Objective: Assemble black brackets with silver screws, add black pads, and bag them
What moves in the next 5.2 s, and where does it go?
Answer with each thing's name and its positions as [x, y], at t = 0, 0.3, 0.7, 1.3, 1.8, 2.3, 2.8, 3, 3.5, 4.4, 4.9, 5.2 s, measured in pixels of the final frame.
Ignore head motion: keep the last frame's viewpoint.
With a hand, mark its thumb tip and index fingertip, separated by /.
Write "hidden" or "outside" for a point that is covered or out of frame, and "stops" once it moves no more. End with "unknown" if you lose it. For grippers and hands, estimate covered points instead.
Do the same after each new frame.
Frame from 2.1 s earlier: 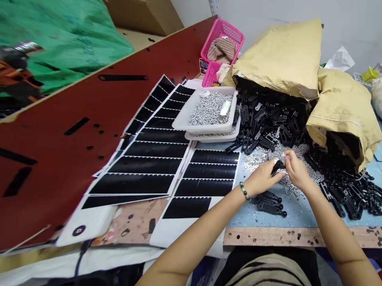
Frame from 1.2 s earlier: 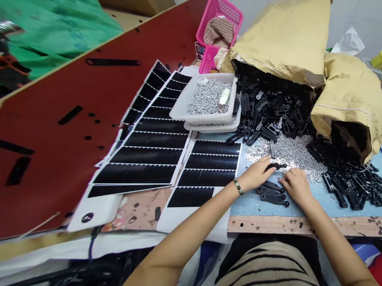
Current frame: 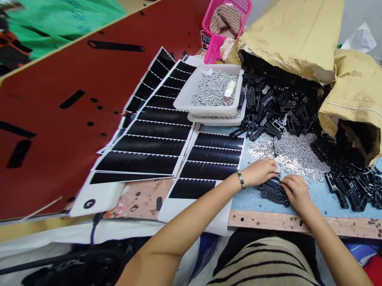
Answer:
black hinged bracket: [276, 146] [276, 146] [276, 146] [275, 145] [272, 151] [281, 153] [283, 162] [274, 157] [279, 178] [276, 175] stops
left hand: [276, 175]/[280, 177] [274, 171]/[278, 173] [273, 174]/[276, 175] [272, 167]/[273, 168] [277, 151]/[275, 151] [287, 158]/[285, 151] [286, 164]/[279, 165] [278, 160]/[275, 160] [279, 175]/[283, 177] [276, 171]/[279, 174] [291, 149]/[291, 145] [299, 145]/[298, 146]
right hand: [283, 184]/[278, 182] [282, 180]/[278, 177] [281, 181]/[277, 180] [274, 150]/[276, 145] [315, 142]/[310, 140] [289, 154]/[286, 153] [291, 161]/[286, 161] [287, 177]/[286, 176] [287, 184]/[283, 181] [285, 182]/[279, 179] [301, 154]/[301, 151] [304, 153]/[299, 151]

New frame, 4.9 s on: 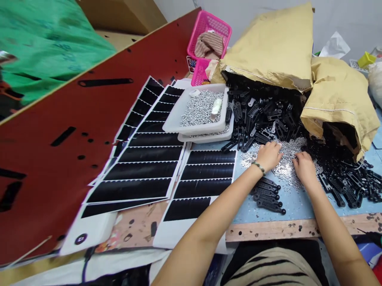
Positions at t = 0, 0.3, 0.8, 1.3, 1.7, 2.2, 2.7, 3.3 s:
left hand: [283, 155]/[283, 151] [291, 150]/[290, 151] [270, 168]/[274, 170] [271, 188]/[270, 192] [268, 182]/[270, 179] [288, 151]/[289, 152] [272, 171]/[274, 170] [270, 197]/[272, 198]
right hand: [294, 158]/[294, 155] [296, 157]/[292, 156] [279, 178]/[277, 178] [276, 184]/[275, 186] [283, 175]/[280, 172] [295, 154]/[293, 154] [284, 186]/[279, 187] [279, 200]/[273, 203]

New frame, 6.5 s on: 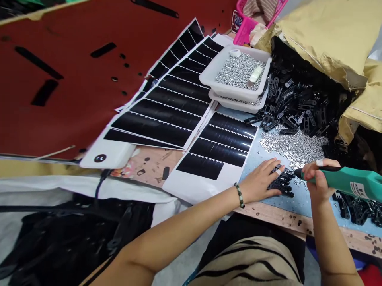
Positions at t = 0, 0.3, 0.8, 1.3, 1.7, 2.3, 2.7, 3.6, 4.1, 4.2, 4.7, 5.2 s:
green electric screwdriver: [346, 180] [343, 184] [337, 190] [332, 189] [328, 188] [330, 210] [332, 204] hidden hidden hidden hidden hidden
partly used sheet of black pads: [213, 154] [213, 154] [213, 154] [213, 154] [213, 154] [213, 154] [213, 154] [213, 154] [221, 167] [217, 168] [226, 174] [228, 173]
strip of black pads: [207, 168] [207, 168] [207, 168] [207, 168] [207, 168] [207, 168] [207, 168] [207, 168] [207, 168] [207, 168] [207, 168] [215, 169]
left hand: [281, 196]/[286, 169] [282, 195]/[286, 169] [283, 195]/[287, 170] [284, 194]/[287, 170] [284, 195]/[288, 170] [285, 195]/[287, 170] [285, 194]/[287, 170] [288, 193]/[288, 169] [186, 192]/[174, 180] [173, 199]/[159, 191] [187, 210]/[192, 203] [194, 191]/[199, 183]

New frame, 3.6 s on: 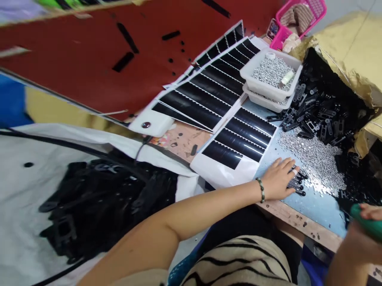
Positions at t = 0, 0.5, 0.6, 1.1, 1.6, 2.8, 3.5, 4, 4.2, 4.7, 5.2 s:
partly used sheet of black pads: [236, 147] [238, 155] [235, 156] [243, 163] [244, 162] [239, 157] stops
strip of black pads: [227, 158] [227, 158] [227, 158] [227, 158] [235, 156] [261, 165] [273, 199] [278, 200] [279, 197] [271, 193] [274, 194]
left hand: [297, 192]/[300, 170] [211, 169]/[203, 156] [199, 173]/[189, 163] [214, 183]/[215, 179] [218, 170]/[221, 165] [266, 167]/[272, 155] [276, 191]/[284, 190] [279, 190]/[288, 189] [279, 190]/[288, 188] [271, 186]/[283, 182] [275, 185]/[285, 183]

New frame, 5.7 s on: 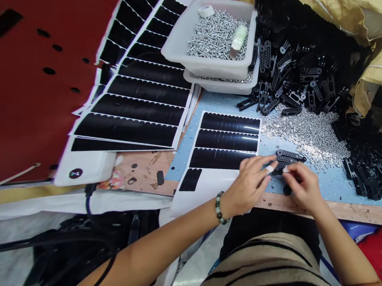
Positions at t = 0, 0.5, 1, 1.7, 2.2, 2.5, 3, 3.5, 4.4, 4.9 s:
strip of black pads: [261, 183] [265, 187] [265, 186] [266, 183] [266, 181] [268, 180] hidden hidden [271, 174] [274, 173]
left hand: [269, 177]/[279, 168] [264, 183]/[276, 171] [265, 181]/[276, 170] [267, 171]/[279, 161] [267, 176]/[277, 166] [268, 175]/[279, 163] [266, 173]/[279, 164] [269, 163]/[279, 145] [271, 170]/[282, 157] [275, 169]/[285, 156]
right hand: [285, 175]/[282, 175] [286, 162]/[285, 164] [286, 163]/[285, 165] [285, 171]/[282, 170] [287, 157]/[286, 159] [289, 156]/[287, 156] [282, 163]/[283, 153] [295, 154]/[293, 154] [289, 150]/[289, 153] [289, 152]/[292, 153]

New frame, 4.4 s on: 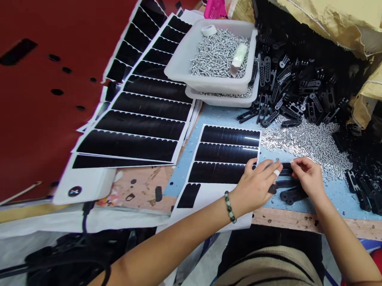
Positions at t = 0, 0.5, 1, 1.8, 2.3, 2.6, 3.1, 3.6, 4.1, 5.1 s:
strip of black pads: [272, 189] [276, 187] [276, 186] [274, 199] hidden hidden hidden hidden hidden hidden
bunch of black brackets: [288, 182] [288, 182] [288, 182] [288, 182] [288, 182] [288, 176] [287, 177] [285, 197] [285, 187] [287, 180]
left hand: [273, 185]/[284, 170] [277, 183]/[287, 169] [277, 183]/[287, 168] [278, 186]/[278, 185] [284, 206]/[279, 164] [290, 201]/[292, 160] [287, 188]/[292, 165] [289, 189]/[294, 200] [280, 195]/[282, 168] [282, 217]/[289, 203]
right hand: [291, 163]/[291, 166] [291, 164]/[294, 165] [301, 163]/[299, 161] [289, 180]/[290, 184] [305, 209]/[314, 188] [292, 191]/[291, 171] [293, 189]/[286, 170] [305, 180]/[295, 177] [300, 166]/[294, 166] [302, 194]/[298, 196]

